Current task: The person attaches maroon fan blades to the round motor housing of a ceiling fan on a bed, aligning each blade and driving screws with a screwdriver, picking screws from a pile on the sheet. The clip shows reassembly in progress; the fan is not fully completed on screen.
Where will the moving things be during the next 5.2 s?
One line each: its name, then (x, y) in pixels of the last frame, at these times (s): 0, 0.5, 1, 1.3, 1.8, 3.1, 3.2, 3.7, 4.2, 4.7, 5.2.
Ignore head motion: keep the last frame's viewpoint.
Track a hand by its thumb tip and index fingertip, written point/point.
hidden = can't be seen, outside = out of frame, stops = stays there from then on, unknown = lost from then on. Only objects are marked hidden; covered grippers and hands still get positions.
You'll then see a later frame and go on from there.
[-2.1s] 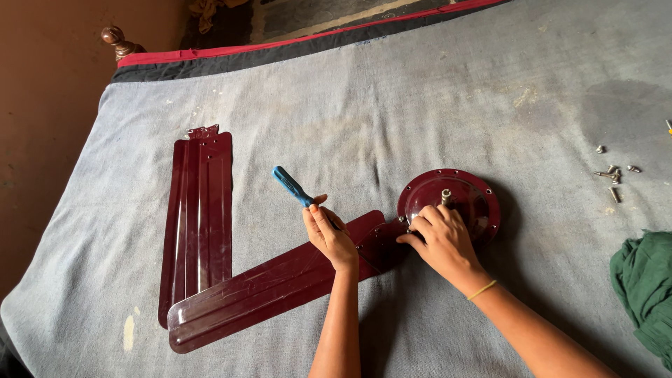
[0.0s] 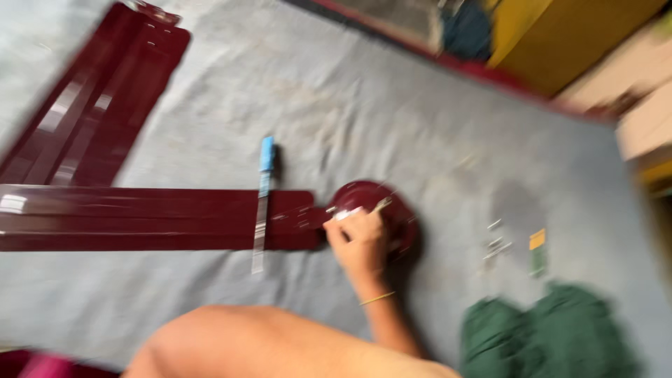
blue-handled screwdriver: (264, 194) (264, 194) (264, 194) (266, 188) (257, 171) (265, 198) (264, 199) (285, 210) (292, 211) (270, 187) (214, 174)
right hand: (329, 223)/(338, 227) (332, 226)/(339, 228) (333, 229)/(334, 223) (328, 229)/(340, 234) (340, 229)/(338, 218) (336, 233)/(338, 231) (336, 234)/(336, 232) (335, 236)/(335, 230) (335, 234)/(335, 229) (334, 237)/(333, 230) (343, 233)/(335, 229)

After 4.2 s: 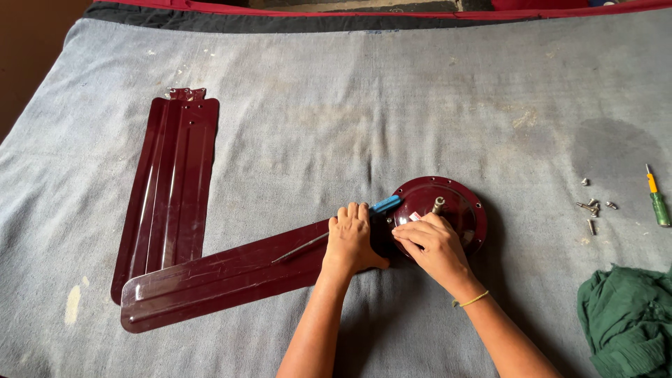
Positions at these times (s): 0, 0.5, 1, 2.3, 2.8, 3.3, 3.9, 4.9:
blue-handled screwdriver: (352, 222) (323, 208) (271, 212) (314, 211) (312, 211) (311, 212) (314, 210) (319, 207)
left hand: (385, 267)/(360, 208) (345, 206)/(333, 193) (250, 184)/(277, 183) (303, 182)/(319, 188) (302, 181)/(319, 187) (301, 181)/(317, 187) (310, 180)/(321, 189) (317, 179)/(323, 189)

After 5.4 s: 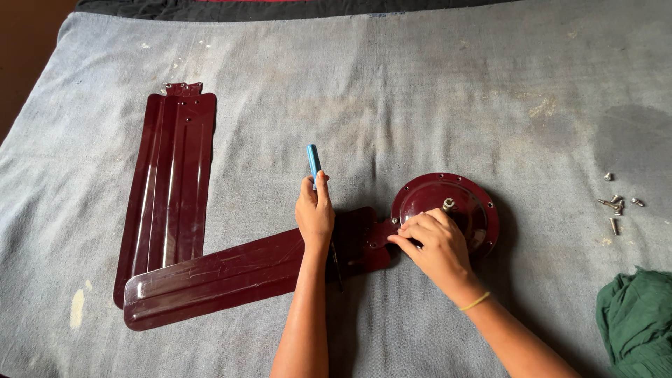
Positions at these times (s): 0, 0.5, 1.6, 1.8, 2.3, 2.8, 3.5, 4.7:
blue-handled screwdriver: (322, 202) (315, 186) (337, 197) (339, 203) (342, 205) (350, 202) (426, 189) (424, 193)
left hand: (321, 174)/(326, 183) (294, 171)/(302, 167) (338, 193)/(317, 169) (341, 198)/(320, 172) (343, 202)/(321, 176) (356, 200)/(344, 179) (425, 211)/(419, 184) (432, 214)/(416, 170)
right hand: (390, 238)/(402, 233) (386, 231)/(402, 228) (400, 241)/(404, 217) (406, 236)/(404, 220) (408, 230)/(406, 218) (429, 219)/(421, 206) (428, 175)/(423, 144) (420, 197)/(432, 170)

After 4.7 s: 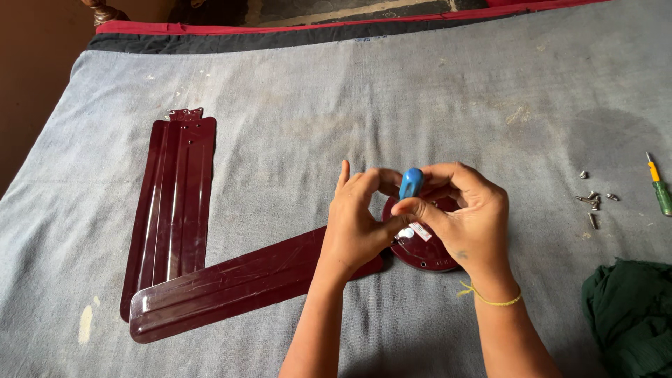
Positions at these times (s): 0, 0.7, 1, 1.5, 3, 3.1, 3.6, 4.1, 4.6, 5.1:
left hand: (415, 216)/(397, 175) (399, 215)/(387, 154) (406, 213)/(392, 148) (403, 215)/(383, 153) (393, 232)/(393, 222) (389, 234)/(386, 228) (378, 230)/(374, 214) (395, 236)/(400, 227) (404, 235)/(404, 225) (402, 218)/(404, 211)
right hand: (402, 199)/(411, 175) (403, 195)/(405, 166) (390, 201)/(402, 165) (401, 209)/(398, 173) (413, 218)/(372, 237) (406, 206)/(379, 240) (372, 150)/(361, 151) (412, 199)/(389, 225) (429, 166)/(409, 161) (430, 209)/(430, 178)

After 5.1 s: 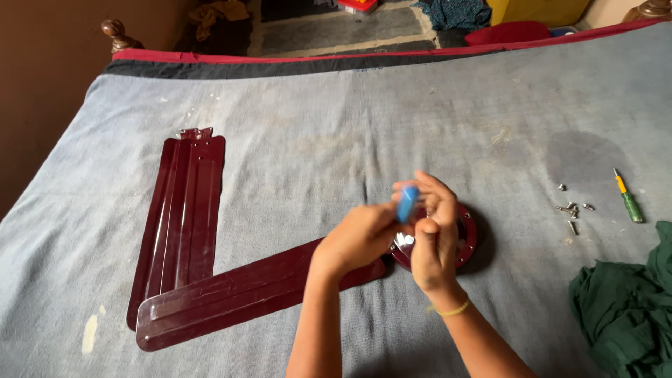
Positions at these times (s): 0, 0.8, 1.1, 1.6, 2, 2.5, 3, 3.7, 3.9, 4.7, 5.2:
blue-handled screwdriver: (405, 210) (257, 184) (245, 190) (228, 194) (218, 198) (217, 199) (222, 198) (324, 171) (384, 182) (418, 199) (427, 204)
silver screw: (573, 227) (571, 230) (521, 241) (430, 260) (423, 266) stops
left hand: (399, 229)/(401, 223) (252, 179)/(274, 170) (234, 181)/(253, 171) (214, 189)/(237, 173) (203, 195)/(227, 177) (203, 197)/(227, 178) (208, 195)/(230, 177) (337, 179)/(345, 170) (397, 188)/(398, 184) (429, 210)/(422, 202) (438, 214)/(430, 209)
right hand: (425, 215)/(424, 190) (561, 224)/(579, 217) (561, 215)/(569, 214) (435, 263)/(436, 256) (426, 271)/(426, 267) (424, 274)/(423, 272) (420, 276)/(421, 273) (418, 275)/(421, 269) stops

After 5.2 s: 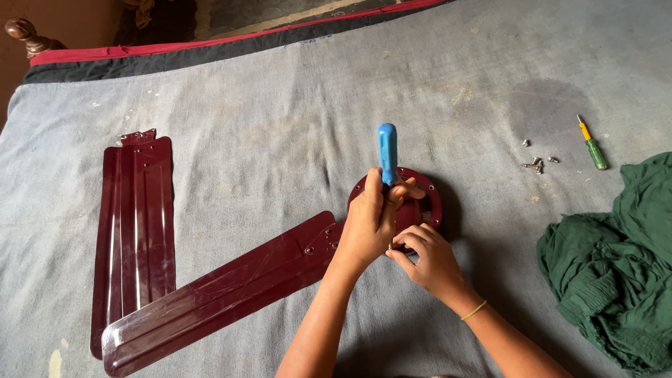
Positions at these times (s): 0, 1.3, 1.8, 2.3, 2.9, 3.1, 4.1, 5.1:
blue-handled screwdriver: (388, 178) (388, 191) (402, 194) (402, 199) (404, 200) (403, 202) (405, 203) (411, 199)
left hand: (400, 187)/(392, 183) (384, 204)/(389, 185) (394, 216)/(406, 197) (402, 219)/(399, 191) (401, 227)/(394, 207) (401, 224)/(397, 219) (401, 224)/(396, 200) (409, 230)/(397, 208)
right hand: (389, 252)/(399, 247) (398, 246)/(399, 236) (412, 172)/(391, 149) (408, 197)/(402, 160) (400, 195)/(410, 169) (401, 197)/(408, 169) (396, 204)/(397, 176) (395, 199)/(401, 165)

